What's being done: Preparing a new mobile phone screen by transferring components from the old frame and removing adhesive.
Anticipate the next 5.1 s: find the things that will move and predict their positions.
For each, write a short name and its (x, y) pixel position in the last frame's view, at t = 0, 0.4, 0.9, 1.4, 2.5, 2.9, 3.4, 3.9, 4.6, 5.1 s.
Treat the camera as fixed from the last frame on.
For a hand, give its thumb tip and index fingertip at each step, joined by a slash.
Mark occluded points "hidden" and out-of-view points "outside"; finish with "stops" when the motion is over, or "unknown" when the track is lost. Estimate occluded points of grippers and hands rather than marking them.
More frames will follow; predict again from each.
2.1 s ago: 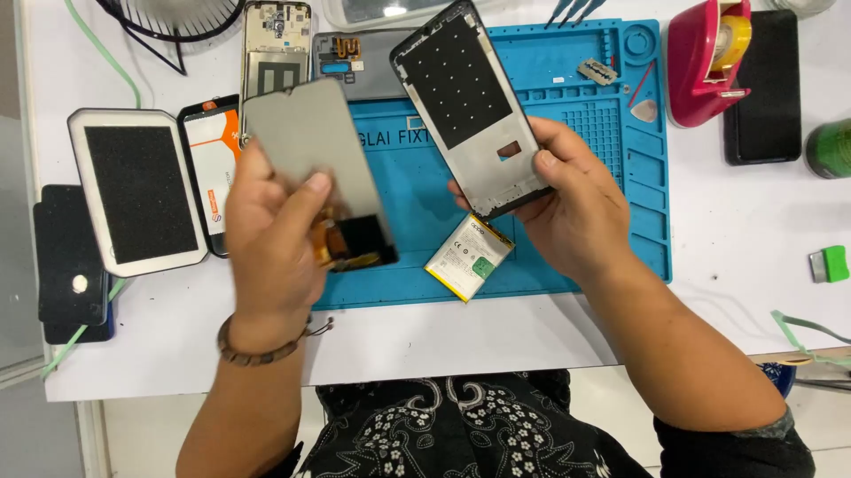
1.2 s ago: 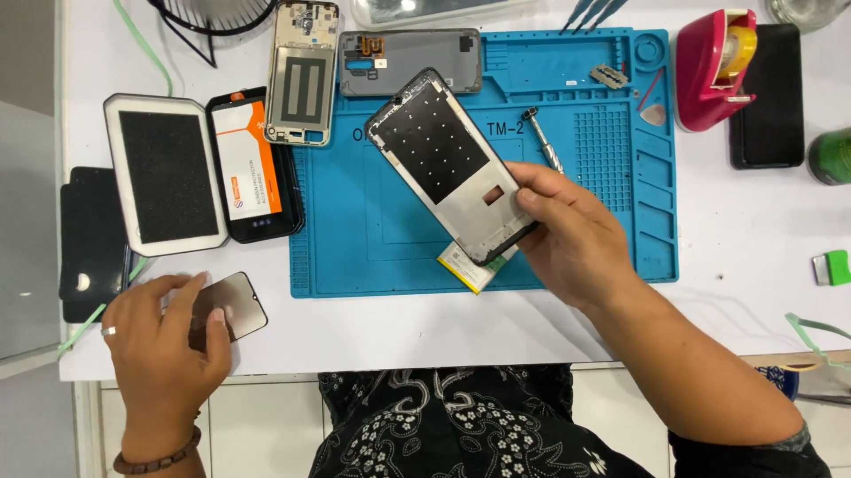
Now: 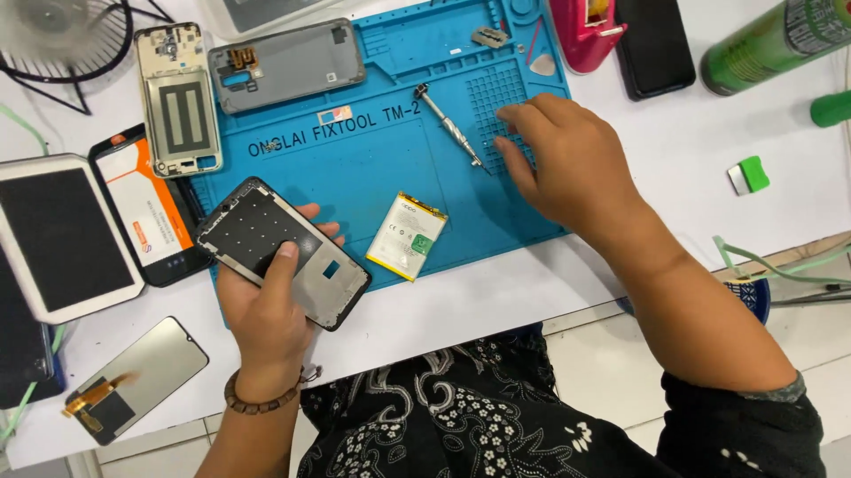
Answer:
black and silver phone midframe: (283, 254) (290, 253) (300, 260) (306, 260) (296, 251) (284, 254) (275, 242) stops
white and yellow phone battery: (407, 236) (407, 236) (407, 236) (407, 236) (407, 236) (407, 236) (401, 238) (427, 238) (416, 176) (419, 176)
curved metal tweezers: hidden hidden hidden hidden outside (514, 201) (418, 243) (398, 232) (400, 159) (402, 268)
wood-fronted desk drawer: (785, 260) (772, 262) outside (601, 289) stops
left hand: (292, 240)/(279, 202) (296, 241)/(275, 208) (299, 249)/(270, 208) (307, 243)/(278, 209) (303, 242)/(274, 203) (288, 234)/(276, 203) (277, 225)/(262, 197) (274, 230)/(258, 199) (276, 229)/(259, 203) (278, 228)/(239, 191)
right hand: (500, 141)/(501, 114) (696, 292)/(678, 290) (705, 301)/(690, 301) (745, 280)/(742, 262) outside (579, 228)/(532, 195) (406, 274)/(397, 223) (416, 275)/(402, 215) (399, 200)/(439, 158) (413, 272)/(403, 260)

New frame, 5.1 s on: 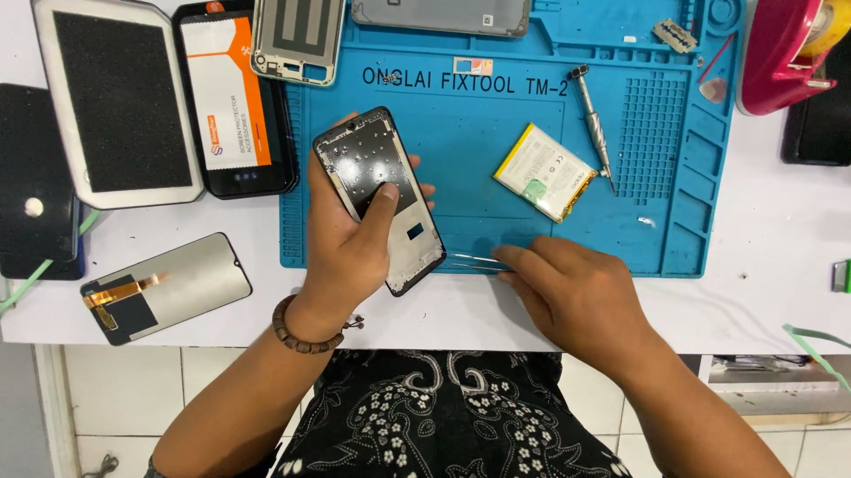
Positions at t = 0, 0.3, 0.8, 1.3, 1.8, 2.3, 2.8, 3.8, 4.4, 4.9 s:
curved metal tweezers: (495, 264) (484, 267) (487, 263) (486, 264) (484, 265) (475, 258) (473, 259) (451, 219) (454, 230) (443, 206)
right hand: (506, 273)/(499, 255) (528, 264)/(486, 252) (521, 263)/(485, 245) (518, 262)/(485, 252) (513, 268)/(485, 253) (513, 268)/(479, 246) (512, 272)/(478, 248) (485, 234)/(453, 213) (488, 245)/(458, 223) (471, 224)/(446, 199)

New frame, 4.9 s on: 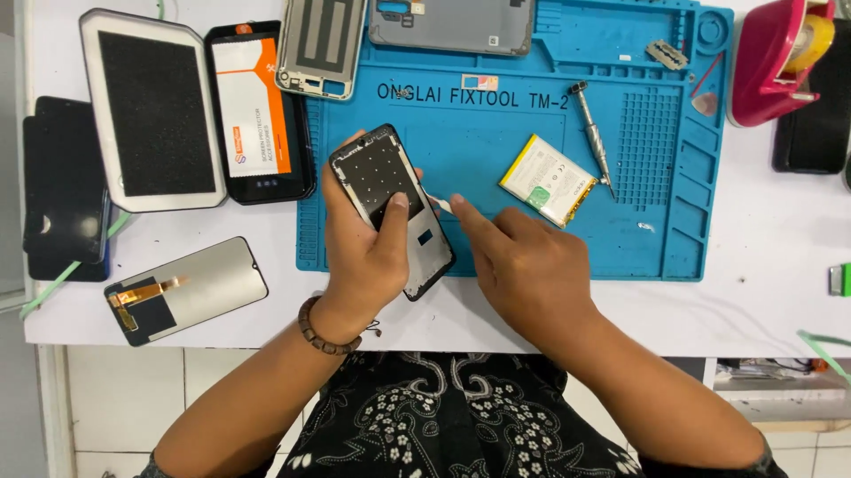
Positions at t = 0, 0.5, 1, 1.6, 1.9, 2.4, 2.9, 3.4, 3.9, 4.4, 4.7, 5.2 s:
black and silver phone midframe: (392, 211) (392, 212) (394, 215) (398, 219) (405, 231) (447, 296) (469, 306) (472, 289) stops
curved metal tweezers: (452, 210) (438, 186) (439, 183) (444, 176) (463, 171) (542, 230) (564, 276) (553, 274) (552, 271) stops
left hand: (401, 194)/(365, 139) (398, 197)/(363, 142) (401, 198)/(365, 144) (412, 206)/(376, 146) (421, 218)/(393, 153) (464, 289)/(467, 211) (479, 317)/(486, 242) (477, 307)/(481, 244) (474, 306)/(484, 248) stops
right hand: (479, 227)/(456, 202) (475, 204)/(443, 178) (478, 209)/(446, 176) (482, 196)/(449, 166) (515, 180)/(467, 161) (580, 226)/(549, 222) (569, 284)/(560, 275) (554, 284)/(556, 277) (553, 282)/(554, 272) (551, 273)/(551, 271) stops

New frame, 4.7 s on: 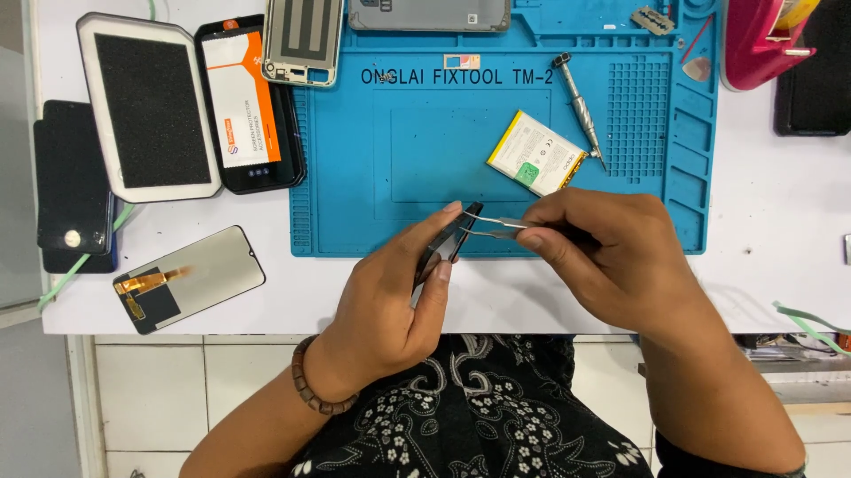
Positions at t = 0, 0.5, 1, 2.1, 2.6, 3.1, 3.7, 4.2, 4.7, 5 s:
black and silver phone midframe: (447, 247) (449, 250) (450, 256) (431, 264) (439, 266) (431, 264) (433, 267) (440, 270) stops
right hand: (523, 235)/(526, 238) (528, 234)/(527, 235) (532, 231)/(532, 239) (518, 228)/(515, 225) (514, 230)/(512, 230) (524, 222)/(520, 226) (516, 227)/(515, 232) (507, 231)/(510, 232) (509, 229)/(506, 234) (517, 230)/(522, 233)

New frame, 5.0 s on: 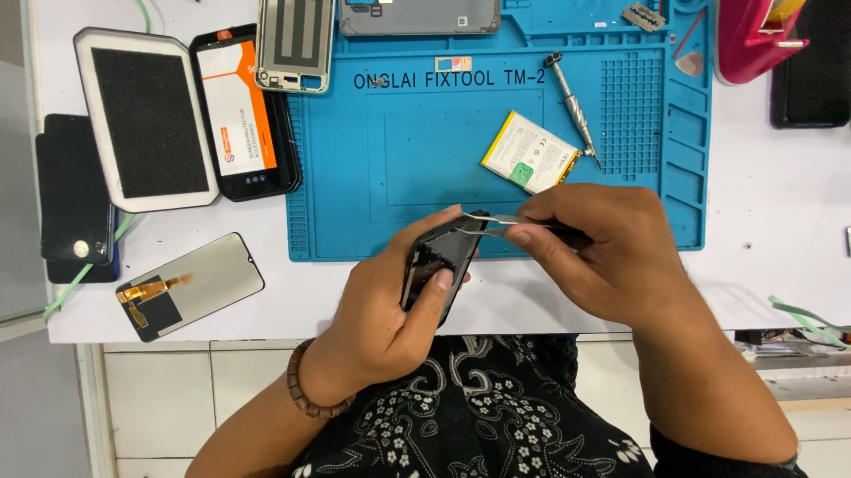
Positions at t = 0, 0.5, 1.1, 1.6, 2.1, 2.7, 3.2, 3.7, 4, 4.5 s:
black and silver phone midframe: (441, 270) (454, 339) (468, 306) (451, 299) (446, 278) (422, 297) (384, 238) (362, 214) (368, 212) (370, 212)
curved metal tweezers: (517, 226) (563, 239) (577, 240) (544, 263) (519, 261) (563, 224) (532, 211) (508, 243) (494, 245) (481, 242)
left hand: (445, 276)/(452, 210) (458, 328)/(482, 252) (468, 300)/(486, 232) (454, 287)/(470, 223) (451, 269)/(461, 206) (438, 272)/(452, 240) (369, 394)/(344, 202) (386, 226)/(363, 176) (387, 216)/(364, 175) (388, 214)/(370, 176)
right hand: (512, 230)/(517, 233) (521, 292)/(523, 233) (517, 293)/(520, 231) (484, 307)/(505, 260) (506, 246)/(505, 261) (533, 247)/(523, 202) (488, 235)/(483, 217) (507, 249)/(499, 234) (499, 246)/(486, 230) (503, 244)/(478, 235)

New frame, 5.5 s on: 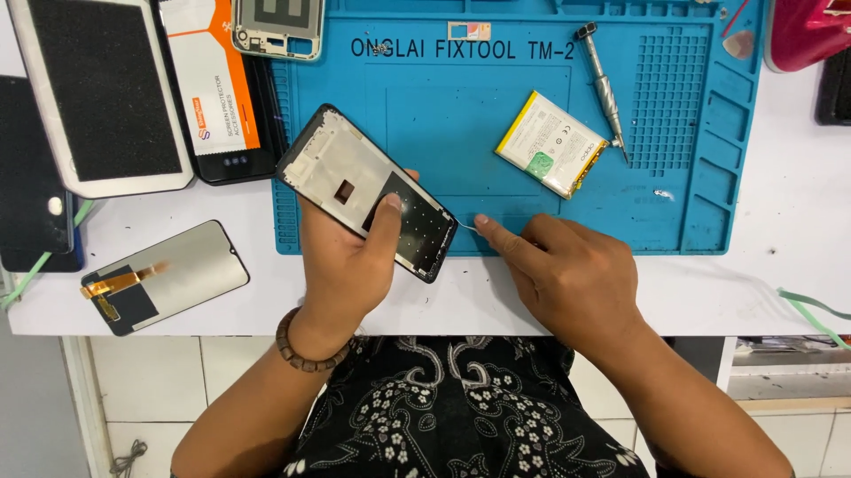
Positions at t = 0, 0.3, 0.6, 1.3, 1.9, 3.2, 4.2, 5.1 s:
black and silver phone midframe: (367, 193) (371, 185) (371, 186) (368, 189) (368, 191) (369, 200) (379, 207) (470, 276)
curved metal tweezers: (484, 232) (481, 227) (478, 223) (447, 196) (438, 190) (407, 153) (407, 140) (630, 247)
left hand: (387, 200)/(363, 150) (395, 192)/(357, 135) (397, 190)/(352, 132) (396, 200)/(351, 146) (396, 199)/(352, 148) (400, 212)/(352, 152) (408, 219)/(369, 167) (496, 289)/(499, 212)
right hand: (514, 237)/(483, 226) (514, 234)/(480, 220) (511, 232)/(475, 217) (487, 208)/(449, 189) (483, 198)/(441, 184) (457, 165)/(410, 144) (457, 142)/(406, 124) (636, 247)/(624, 229)

